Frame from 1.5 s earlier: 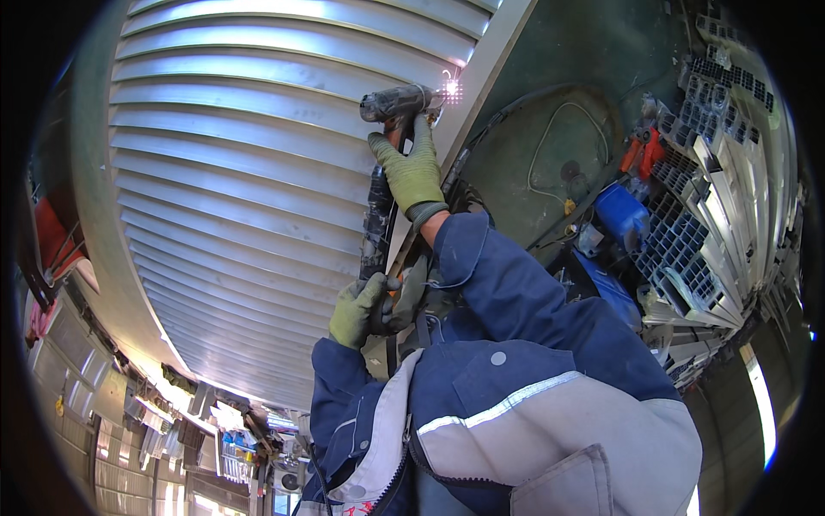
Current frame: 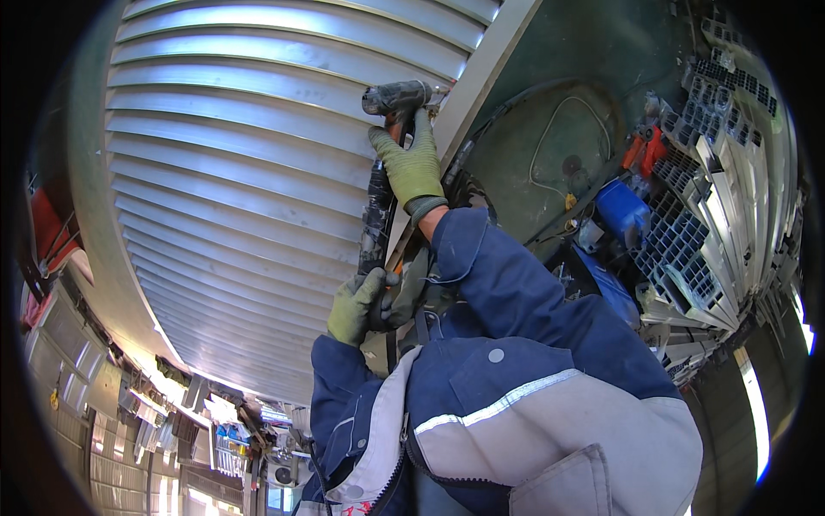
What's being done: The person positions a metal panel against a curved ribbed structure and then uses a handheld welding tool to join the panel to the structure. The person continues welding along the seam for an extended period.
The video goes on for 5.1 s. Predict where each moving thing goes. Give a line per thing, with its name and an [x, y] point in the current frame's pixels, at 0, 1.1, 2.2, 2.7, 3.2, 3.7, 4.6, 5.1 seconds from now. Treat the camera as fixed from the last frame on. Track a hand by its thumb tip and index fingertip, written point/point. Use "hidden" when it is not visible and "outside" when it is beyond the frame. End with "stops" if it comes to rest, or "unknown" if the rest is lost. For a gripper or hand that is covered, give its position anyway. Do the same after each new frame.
handheld laser welding gun: [393, 132] [387, 144] [379, 171] [380, 167] [382, 167] [379, 171] [373, 187] [368, 195]
left hand: [377, 271]/[392, 281] [372, 281]/[387, 291] [369, 303]/[384, 309] [373, 298]/[385, 304] [373, 296]/[387, 305] [375, 302]/[386, 309] [365, 312]/[380, 320] [365, 320]/[378, 325]
right hand: [372, 133]/[416, 108] [366, 147]/[413, 120] [357, 180]/[405, 144] [360, 174]/[404, 143] [362, 173]/[404, 143] [361, 177]/[404, 145] [355, 193]/[397, 159] [348, 206]/[395, 166]

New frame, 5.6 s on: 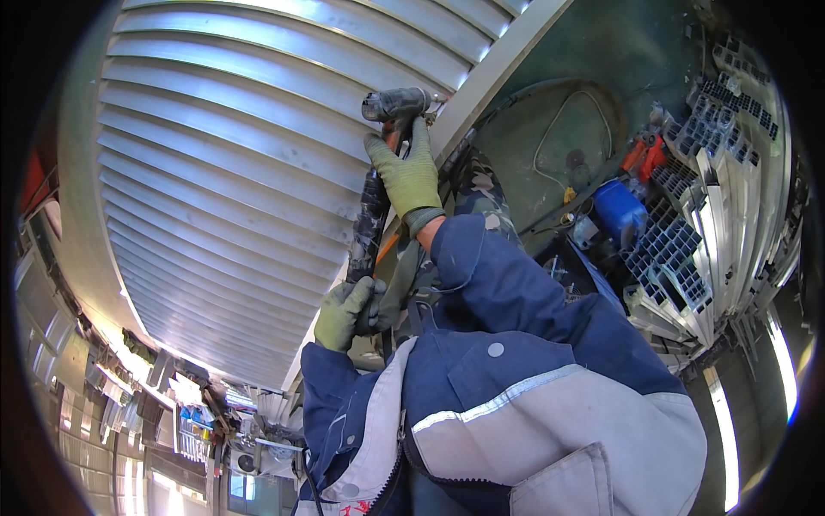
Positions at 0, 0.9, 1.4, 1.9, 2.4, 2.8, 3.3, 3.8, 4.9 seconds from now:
handheld laser welding gun: [389, 138] [392, 137] [387, 143] [382, 154] [379, 161] [371, 168] [368, 174] [371, 168] [372, 166]
left hand: [365, 277]/[378, 288] [363, 274]/[377, 287] [361, 281]/[373, 294] [357, 291]/[371, 304] [354, 297]/[367, 308] [358, 311]/[371, 316] [357, 313]/[371, 319] [351, 300]/[365, 308] [348, 297]/[359, 307]
right hand: [369, 141]/[416, 120] [371, 138]/[414, 121] [365, 145]/[410, 124] [361, 155]/[404, 133] [355, 165]/[405, 138] [348, 178]/[398, 136] [346, 182]/[386, 146] [350, 175]/[396, 147] [350, 169]/[390, 141]

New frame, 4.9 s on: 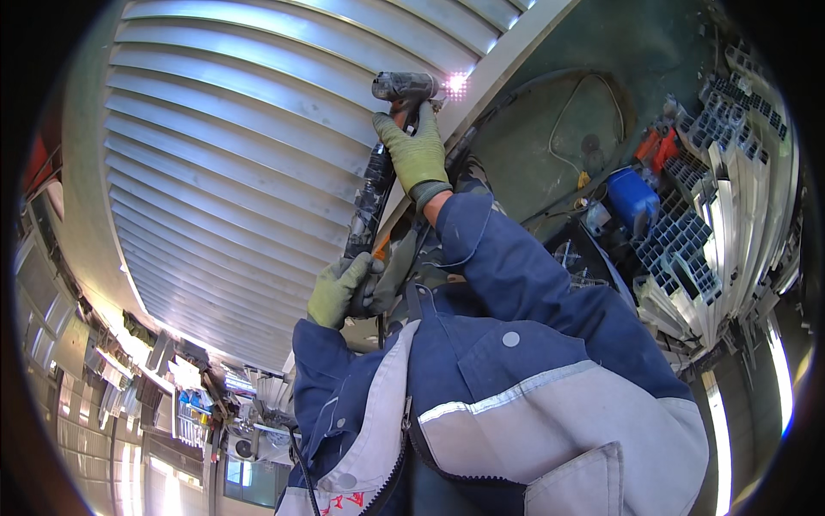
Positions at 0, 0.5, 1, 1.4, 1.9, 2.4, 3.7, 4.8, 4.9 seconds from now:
handheld laser welding gun: [398, 119] [395, 121] [391, 127] [387, 132] [383, 140] [375, 154] [374, 153] [364, 169] [363, 170]
left hand: [366, 255]/[376, 269] [361, 256]/[373, 270] [359, 264]/[369, 277] [356, 270]/[366, 281] [354, 276]/[365, 287] [351, 287]/[363, 295] [345, 281]/[356, 291] [339, 294]/[351, 302] [338, 294]/[351, 303]
right hand: [377, 119]/[415, 99] [374, 122]/[416, 103] [369, 129]/[413, 110] [366, 135]/[411, 115] [362, 143]/[410, 120] [352, 160]/[403, 129] [355, 155]/[394, 135] [343, 174]/[389, 147] [342, 175]/[389, 148]

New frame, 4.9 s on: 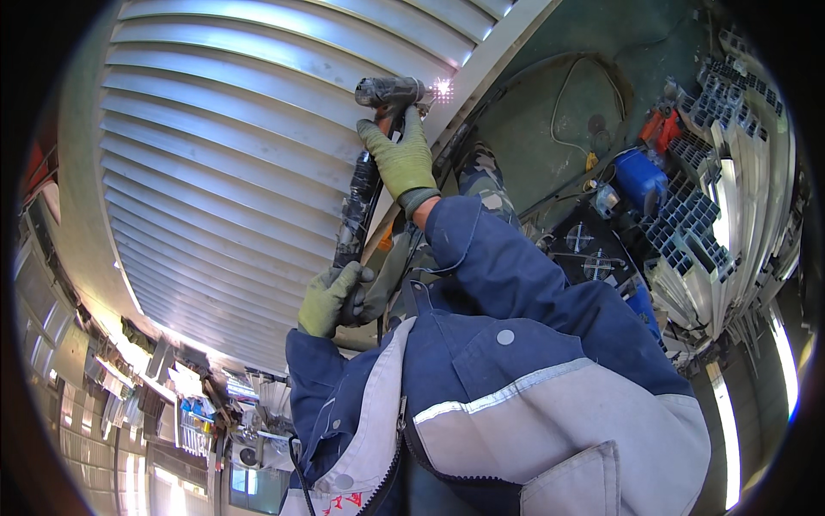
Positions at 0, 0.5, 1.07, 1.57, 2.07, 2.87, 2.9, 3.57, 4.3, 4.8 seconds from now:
handheld laser welding gun: [382, 124] [370, 139] [371, 143] [372, 143] [371, 144] [365, 155] [365, 156] [356, 172] stops
left hand: [353, 263]/[366, 275] [347, 276]/[360, 285] [348, 277]/[361, 286] [348, 275]/[359, 286] [346, 278]/[357, 288] [343, 289]/[352, 298] [343, 290]/[352, 299] [342, 303]/[353, 311] [345, 307]/[359, 313] [338, 296]/[353, 304]
right hand: [359, 127]/[406, 107] [347, 145]/[397, 115] [350, 149]/[399, 122] [352, 147]/[390, 121] [350, 149]/[392, 123] [344, 161]/[389, 139] [344, 161]/[389, 139] [333, 183]/[384, 143] [330, 190]/[368, 149] [331, 184]/[370, 149]

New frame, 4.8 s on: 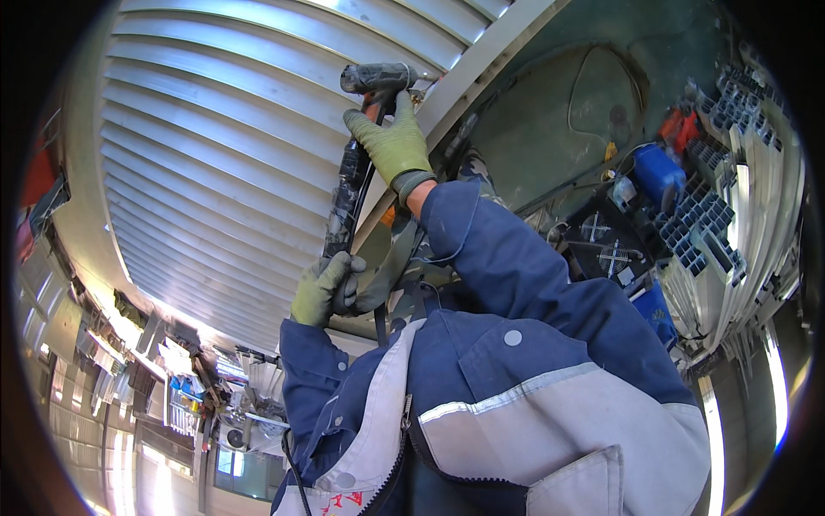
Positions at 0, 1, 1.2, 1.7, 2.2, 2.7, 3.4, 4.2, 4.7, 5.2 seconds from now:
handheld laser welding gun: [370, 111] [373, 109] [371, 111] [365, 123] [359, 133] [348, 151] [352, 146] [351, 147] [348, 152] [342, 163]
left hand: [342, 252]/[358, 265] [334, 246]/[349, 261] [332, 249]/[347, 264] [331, 262]/[342, 274] [331, 271]/[341, 283] [328, 286]/[341, 294] [328, 274]/[343, 284] [325, 274]/[339, 284] [324, 278]/[337, 288] [323, 289]/[335, 298]
right hand: [348, 118]/[394, 91] [351, 112]/[388, 92] [349, 115]/[389, 93] [344, 127]/[389, 104] [338, 138]/[387, 111] [324, 161]/[384, 123] [331, 155]/[379, 121] [332, 152]/[372, 125] [329, 159]/[370, 129] [323, 171]/[365, 139]

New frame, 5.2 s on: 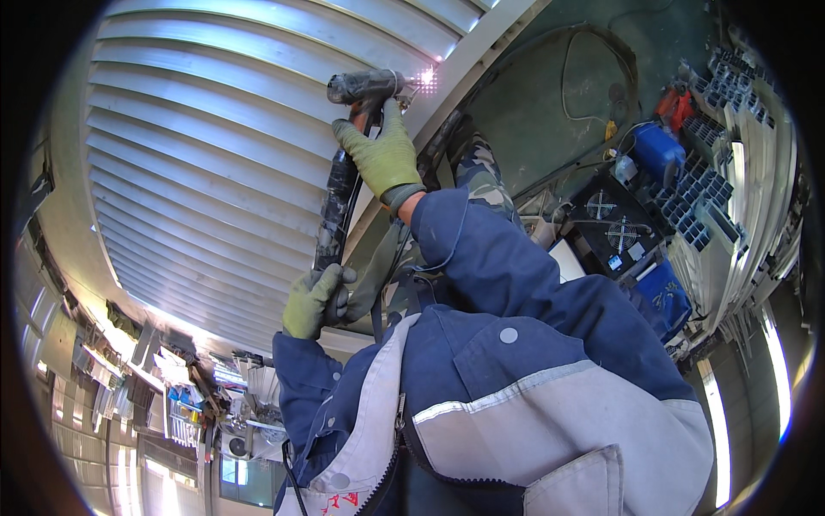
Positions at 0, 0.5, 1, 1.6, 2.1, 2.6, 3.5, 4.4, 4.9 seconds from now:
handheld laser welding gun: [357, 121] [354, 129] [343, 149] [349, 140] [348, 139] [346, 140] [338, 161] [374, 181] [486, 205]
left hand: [336, 266]/[348, 278] [335, 273]/[347, 283] [335, 289]/[349, 296] [336, 282]/[350, 292] [328, 278]/[341, 290] [322, 279]/[336, 290] [319, 296]/[330, 305] [403, 324]/[401, 318] [478, 341]/[460, 317]
right hand: [337, 127]/[380, 98] [332, 138]/[377, 107] [323, 158]/[375, 118] [329, 151]/[376, 110] [328, 145]/[374, 111] [325, 147]/[366, 117] [318, 167]/[358, 133] [348, 168]/[359, 130] [465, 145]/[484, 74]

